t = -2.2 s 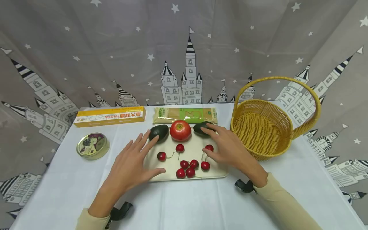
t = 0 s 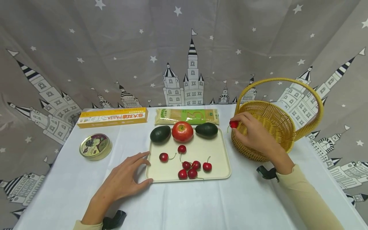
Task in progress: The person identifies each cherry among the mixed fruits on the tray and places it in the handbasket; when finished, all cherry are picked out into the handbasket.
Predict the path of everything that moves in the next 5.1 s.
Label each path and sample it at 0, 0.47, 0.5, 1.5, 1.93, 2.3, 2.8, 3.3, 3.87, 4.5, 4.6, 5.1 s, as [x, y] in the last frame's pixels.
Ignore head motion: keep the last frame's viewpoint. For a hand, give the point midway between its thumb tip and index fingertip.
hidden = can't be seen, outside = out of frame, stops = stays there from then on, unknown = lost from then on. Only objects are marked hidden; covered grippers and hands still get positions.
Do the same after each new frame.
red cherry: [234, 124] [242, 123] [243, 123] [249, 127] stops
right hand: [226, 126] [235, 124] [236, 124] [241, 128] [240, 128] [241, 126] [237, 125] [224, 130] [206, 148] [198, 166] [198, 167] [199, 169]

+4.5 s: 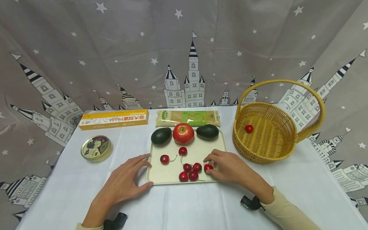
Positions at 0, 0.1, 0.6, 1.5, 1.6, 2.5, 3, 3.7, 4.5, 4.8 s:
red cherry: [208, 169] [208, 168] [208, 169] [224, 146] [228, 142] [247, 132] stops
right hand: [199, 168] [199, 169] [200, 171] [216, 149] [219, 146] [238, 134] [238, 133] [238, 132] [238, 129] [231, 134]

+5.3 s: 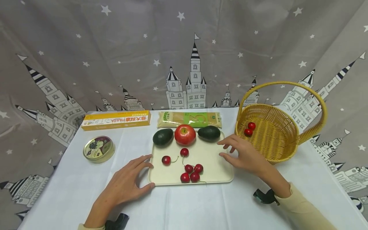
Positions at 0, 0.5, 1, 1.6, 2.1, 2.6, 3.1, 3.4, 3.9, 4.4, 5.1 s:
red cherry: [198, 169] [198, 169] [198, 168] [205, 160] [221, 145] [237, 137] [248, 134] stops
right hand: [213, 151] [197, 164] [191, 170] [197, 164] [213, 149] [229, 140] [240, 136] [240, 137] [238, 138] [238, 137] [238, 132]

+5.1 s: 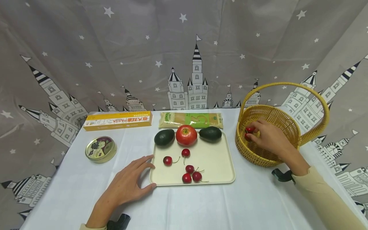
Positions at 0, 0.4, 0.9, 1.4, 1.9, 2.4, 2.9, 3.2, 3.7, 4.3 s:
red cherry: [197, 176] [197, 176] [197, 176] [197, 176] [198, 177] [205, 167] [221, 151] [231, 144] [246, 136] [248, 138]
right hand: [240, 133] [229, 138] [205, 160] [191, 176] [189, 179] [197, 171] [213, 155] [223, 148] [238, 139] [239, 140]

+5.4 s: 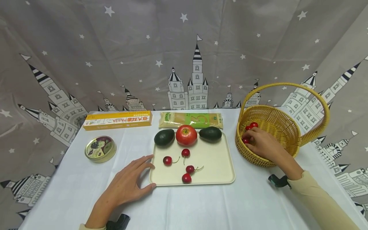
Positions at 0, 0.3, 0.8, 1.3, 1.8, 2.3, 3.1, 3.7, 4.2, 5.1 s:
red cherry: [190, 169] [190, 169] [190, 169] [190, 169] [190, 169] [190, 169] [196, 159] [209, 150] [223, 142] [248, 131]
right hand: [237, 142] [237, 139] [233, 132] [209, 146] [191, 163] [182, 169] [188, 162] [201, 152] [214, 144] [241, 133]

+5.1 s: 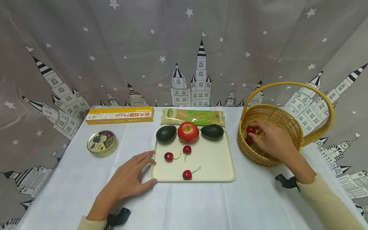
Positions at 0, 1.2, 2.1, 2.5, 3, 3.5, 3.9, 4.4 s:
red cherry: [251, 130] [265, 128] stops
right hand: [243, 132] [255, 129] [256, 126] [248, 125] [224, 133] [199, 144] [186, 151] [179, 154]

